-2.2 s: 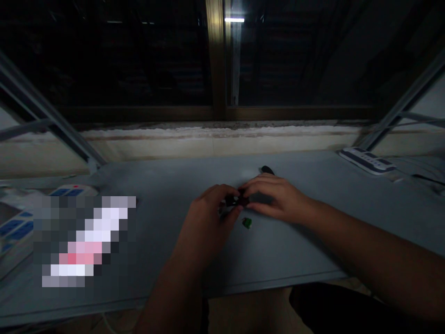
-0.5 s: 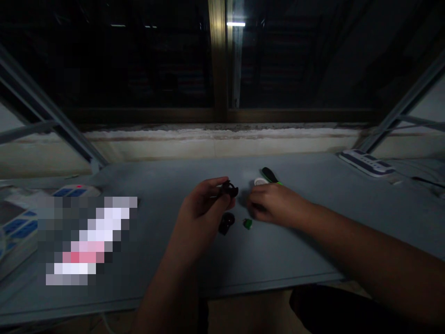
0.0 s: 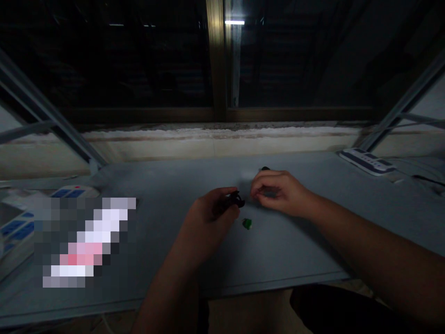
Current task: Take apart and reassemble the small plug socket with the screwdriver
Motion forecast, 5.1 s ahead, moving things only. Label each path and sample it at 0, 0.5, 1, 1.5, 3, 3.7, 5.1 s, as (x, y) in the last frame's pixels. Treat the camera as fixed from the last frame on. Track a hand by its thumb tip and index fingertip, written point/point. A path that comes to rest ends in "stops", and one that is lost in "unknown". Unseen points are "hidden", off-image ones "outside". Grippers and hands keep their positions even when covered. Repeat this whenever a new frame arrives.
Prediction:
small green plastic insert: (247, 224) (247, 224) (247, 224) (247, 224) (245, 199) stops
left hand: (240, 206)/(240, 193) (249, 213)/(249, 196) (249, 213)/(249, 194) (247, 208)/(244, 193) (246, 206)/(246, 192) (243, 201)/(243, 192) (244, 202)/(240, 197)
right hand: (256, 197)/(253, 200) (249, 202)/(246, 201) (251, 202)/(250, 203) (247, 206)/(241, 204) (250, 207)/(244, 196) (249, 205)/(245, 194) (245, 203)/(246, 196)

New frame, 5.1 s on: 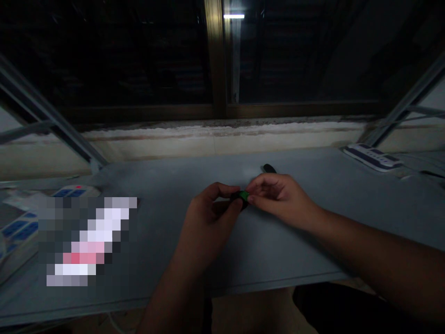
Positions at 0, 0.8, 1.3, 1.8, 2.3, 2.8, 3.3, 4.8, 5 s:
black plug housing half (base): (239, 200) (241, 202) (243, 201) (243, 206) (237, 203) (204, 191) (216, 190) (224, 201) (224, 202)
small green plastic insert: (244, 195) (244, 194) (246, 196) (245, 196) (233, 191) (191, 181) (204, 193) (212, 208) (211, 209)
metal plug prong: hidden hidden hidden hidden hidden (214, 212) (225, 211) (239, 203) (241, 204)
left hand: (245, 200)/(241, 196) (245, 201)/(243, 194) (249, 208)/(246, 201) (248, 200)/(243, 195) (234, 193)/(226, 193) (195, 182)/(197, 174) (216, 189)/(208, 180) (234, 202)/(233, 196) (233, 203)/(235, 198)
right hand: (246, 201)/(247, 195) (248, 200)/(247, 194) (246, 199)/(251, 196) (253, 206)/(247, 194) (250, 196)/(249, 192) (240, 216)/(219, 208) (236, 210)/(233, 211) (245, 208)/(248, 205) (247, 207)/(247, 207)

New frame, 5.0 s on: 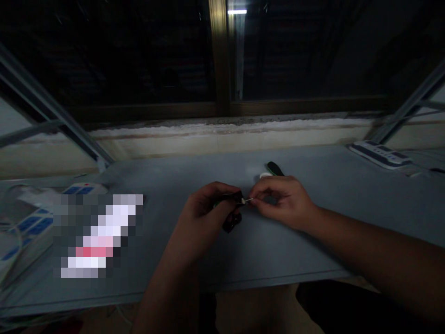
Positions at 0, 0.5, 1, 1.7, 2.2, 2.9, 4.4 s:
black plug housing half (base): (229, 199) (228, 202) (228, 203) (226, 201) (227, 199) (221, 198) (218, 196)
small green plastic insert: (217, 206) (215, 209) (216, 209) (213, 208) (211, 207) (208, 205) (207, 202)
metal plug prong: (245, 200) (246, 203) (246, 203) (245, 202) (243, 201) (237, 197) (235, 195)
left hand: (238, 199)/(240, 195) (246, 205)/(235, 202) (247, 207)/(236, 198) (243, 205)/(239, 194) (237, 203)/(240, 192) (239, 202)/(232, 194) (239, 201)/(231, 189)
right hand: (252, 204)/(252, 203) (251, 207)/(252, 205) (251, 208)/(252, 206) (251, 208)/(249, 205) (251, 205)/(249, 204) (245, 209)/(238, 200) (252, 199)/(250, 199)

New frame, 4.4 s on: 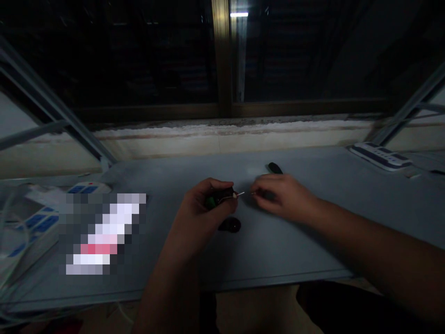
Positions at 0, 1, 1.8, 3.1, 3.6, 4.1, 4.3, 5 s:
black plug housing half (base): (220, 196) (226, 198) (228, 200) (238, 202) (238, 203) (232, 202) stops
small green plastic insert: (210, 201) (218, 202) (220, 203) hidden hidden (222, 206) stops
metal plug prong: (237, 195) (239, 197) (243, 198) (252, 205) (253, 206) (252, 205) stops
metal plug prong: hidden (265, 234) (267, 212) (251, 197) (252, 199) (251, 197) stops
left hand: (241, 200)/(233, 189) (243, 202)/(239, 191) (248, 206)/(241, 191) (244, 198)/(251, 197) (246, 198)/(251, 198) (252, 199)/(248, 196) (249, 197)/(246, 195) (249, 196)/(246, 193)
right hand: (253, 199)/(252, 199) (260, 210)/(262, 208) (271, 212)/(264, 210) (256, 201)/(257, 201) (260, 204)/(258, 204) (261, 202)/(258, 196) (264, 206)/(265, 200) (260, 208)/(259, 206)

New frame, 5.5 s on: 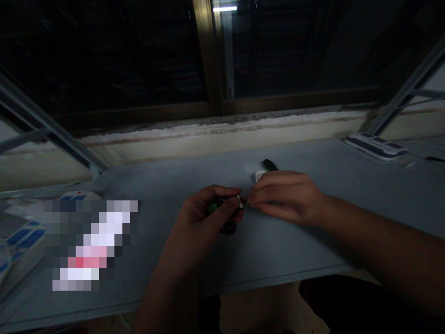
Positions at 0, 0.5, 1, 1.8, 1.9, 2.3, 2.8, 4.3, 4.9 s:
left hand: (240, 198)/(238, 195) (240, 199)/(239, 194) (243, 200)/(243, 193) (244, 201)/(244, 196) (243, 201)/(244, 196) (240, 202)/(240, 196) (237, 204)/(237, 199) (238, 202)/(233, 197) (245, 197)/(248, 202)
right hand: (257, 210)/(252, 209) (257, 209)/(252, 208) (255, 210)/(253, 207) (255, 209)/(252, 207) (255, 209)/(253, 207) (254, 209)/(255, 205) (256, 202)/(258, 198) (271, 184)/(264, 175) (268, 185)/(258, 175)

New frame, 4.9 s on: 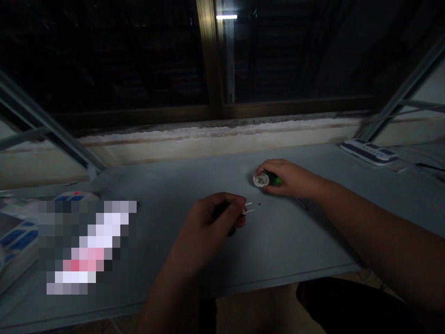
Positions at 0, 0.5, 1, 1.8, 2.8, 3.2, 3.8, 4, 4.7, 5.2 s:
black plug housing half (base): (224, 210) (228, 205) (206, 191) (231, 201) (243, 211) (245, 207) (245, 204) (244, 200) (247, 202) (243, 193)
black plug housing half (cover): (231, 231) (231, 231) (224, 230) (251, 196) (247, 205) (248, 203) (248, 199) (248, 194) (253, 197) (249, 189)
small green plastic insert: hidden hidden (202, 198) (228, 206) hidden hidden hidden hidden hidden hidden
metal plug prong: (248, 212) (242, 198) (216, 181) hidden hidden hidden hidden hidden hidden hidden
metal plug prong: (246, 204) (238, 192) (212, 177) hidden hidden hidden hidden hidden hidden hidden
left hand: (246, 199)/(248, 204) (224, 189)/(234, 189) (199, 183)/(206, 176) (220, 185)/(235, 186) (238, 193)/(247, 196) (258, 204)/(259, 193) (262, 213)/(248, 193) (256, 214)/(248, 191) (254, 217)/(251, 191) (251, 204)/(241, 186)
right hand: (267, 188)/(257, 178) (267, 184)/(260, 179) (238, 248)/(228, 248) (256, 211)/(246, 189) (253, 220)/(246, 206) (253, 217)/(239, 200) (260, 204)/(253, 190) (260, 202)/(256, 189) (262, 204)/(260, 192) (260, 201)/(258, 194)

